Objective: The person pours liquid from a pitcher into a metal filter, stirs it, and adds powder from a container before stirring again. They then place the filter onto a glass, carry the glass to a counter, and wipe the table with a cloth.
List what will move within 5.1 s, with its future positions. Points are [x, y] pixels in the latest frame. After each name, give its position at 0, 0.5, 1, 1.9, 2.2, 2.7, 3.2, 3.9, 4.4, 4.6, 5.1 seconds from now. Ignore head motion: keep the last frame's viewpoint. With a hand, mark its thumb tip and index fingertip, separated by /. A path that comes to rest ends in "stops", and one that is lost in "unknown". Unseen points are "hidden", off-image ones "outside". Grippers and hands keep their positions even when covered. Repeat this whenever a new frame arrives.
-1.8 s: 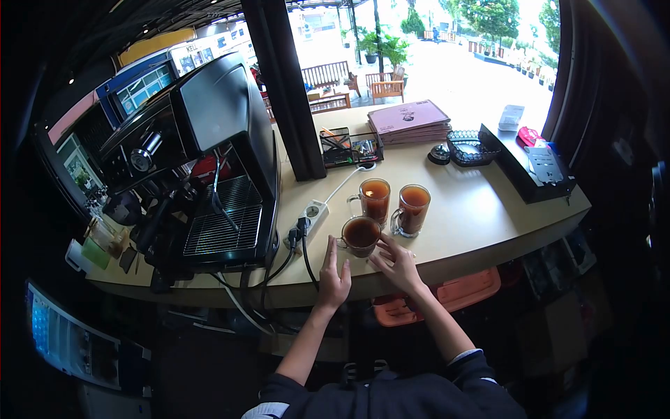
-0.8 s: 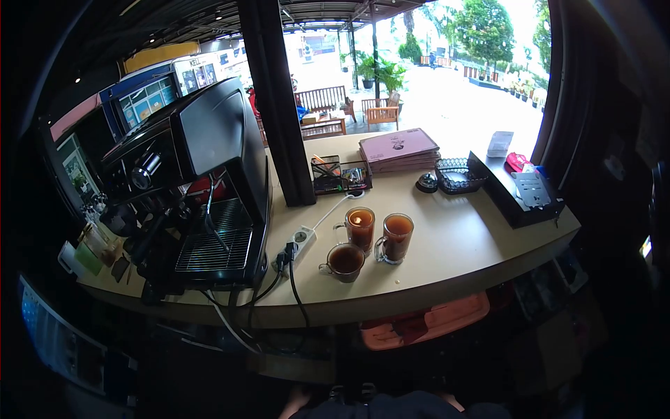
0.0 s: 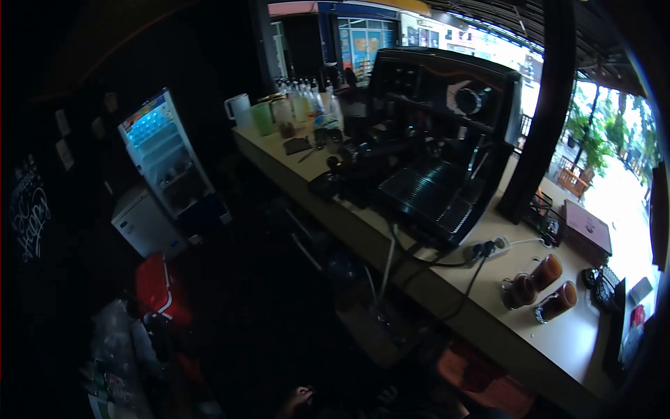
metal coffee drip filter: hidden [323, 137] [323, 137] [323, 137] [323, 137] [323, 137] [322, 137] [320, 131] [333, 120] [335, 126] [335, 128]
left hand: [312, 388]/[309, 387] [250, 397]/[250, 399] [242, 336]/[242, 337] [247, 169]/[247, 163] [271, 147]/[273, 140] [300, 144]/[307, 141] stops
right hand: [426, 390]/[428, 393] [344, 368]/[350, 371] [326, 340]/[333, 343] [281, 146]/[288, 136] [292, 145]/[302, 138] [289, 149]/[296, 143] [314, 133]/[329, 132] [313, 127]/[326, 125] [322, 117]/[338, 111] [325, 123]/[340, 116] [326, 127]/[338, 117]

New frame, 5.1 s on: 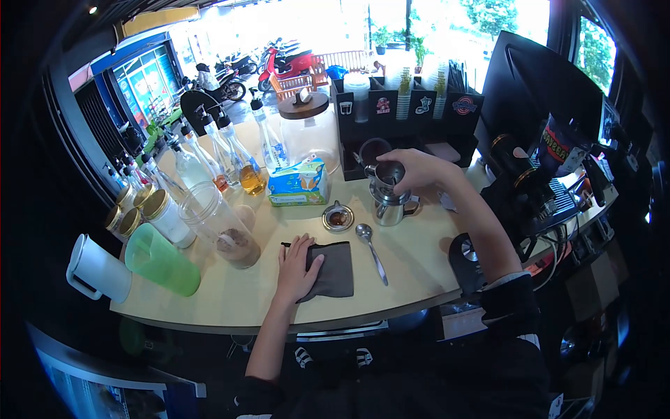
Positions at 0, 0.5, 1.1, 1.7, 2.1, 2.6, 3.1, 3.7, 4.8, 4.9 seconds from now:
round metal filter lid: [337, 218] [334, 218] [336, 220] [356, 280] [341, 373] [367, 383] hidden hidden [338, 345] [338, 339]
right hand: [396, 188]/[382, 157] [333, 232]/[339, 195] [335, 232]/[341, 189] [355, 297]/[352, 234] [341, 383]/[345, 337] [364, 390]/[371, 371] [349, 322]/[344, 310] [363, 327]/[363, 316] [355, 395]/[367, 372] [358, 407]/[368, 385]

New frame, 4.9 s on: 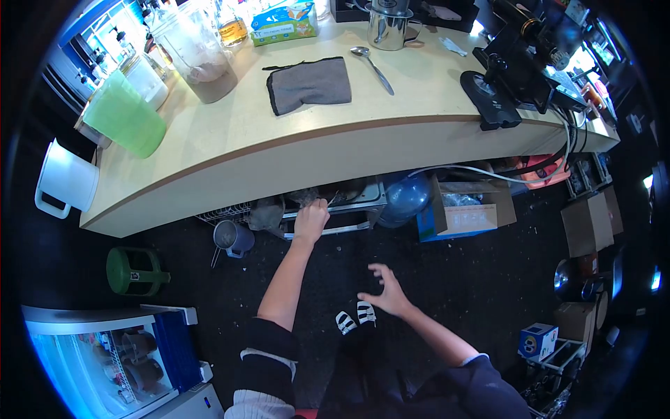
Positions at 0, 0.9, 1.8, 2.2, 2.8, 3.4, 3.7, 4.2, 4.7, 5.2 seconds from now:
round metal filter lid: [331, 201] [346, 223] [372, 249] [431, 123] outside outside outside outside stops
stainless steel pitcher: [387, 30] [387, 30] [387, 30] [387, 30] [387, 30] [387, 30] [387, 30] [387, 30] [408, 31] [431, 29]
left hand: [326, 209]/[321, 207] [334, 230]/[335, 232] [333, 258]/[344, 259] [395, 124]/[404, 129] [326, 45]/[334, 45] [282, 39]/[293, 37] [280, 41]/[291, 39] [318, 70]/[304, 55] unknown
right hand: [360, 294]/[370, 264] [376, 308]/[375, 298] [437, 255]/[355, 198] [488, 123]/[410, 88] outside [389, 3]/outside [389, 5]/outside [421, 5]/[423, 1] [430, 28]/[430, 36] [448, 29]/[452, 37]

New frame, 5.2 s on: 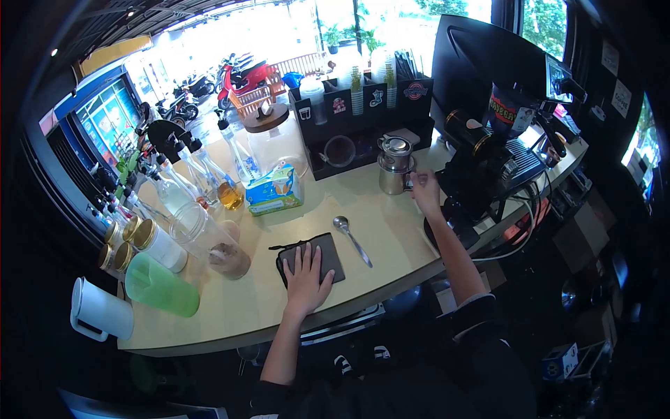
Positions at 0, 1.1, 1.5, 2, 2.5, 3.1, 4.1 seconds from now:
long metal spoon: [354, 240] [392, 207] [401, 215] stops
blue and green tissue pack: [274, 191] [274, 191] [274, 191] [288, 195] [372, 218] [401, 213] [443, 187]
left hand: [331, 271]/[316, 246] [330, 270]/[314, 246] [322, 267]/[310, 247] [318, 265]/[303, 245] [333, 225]/[336, 218] [375, 226]/[364, 212] [415, 207]/[398, 195]
right hand: [409, 173]/[413, 178] [391, 209]/[392, 204] [293, 202]/[294, 188] [313, 195]/[316, 191] [413, 224]/[417, 221] [447, 219]/[461, 193] [447, 256]/[451, 234]

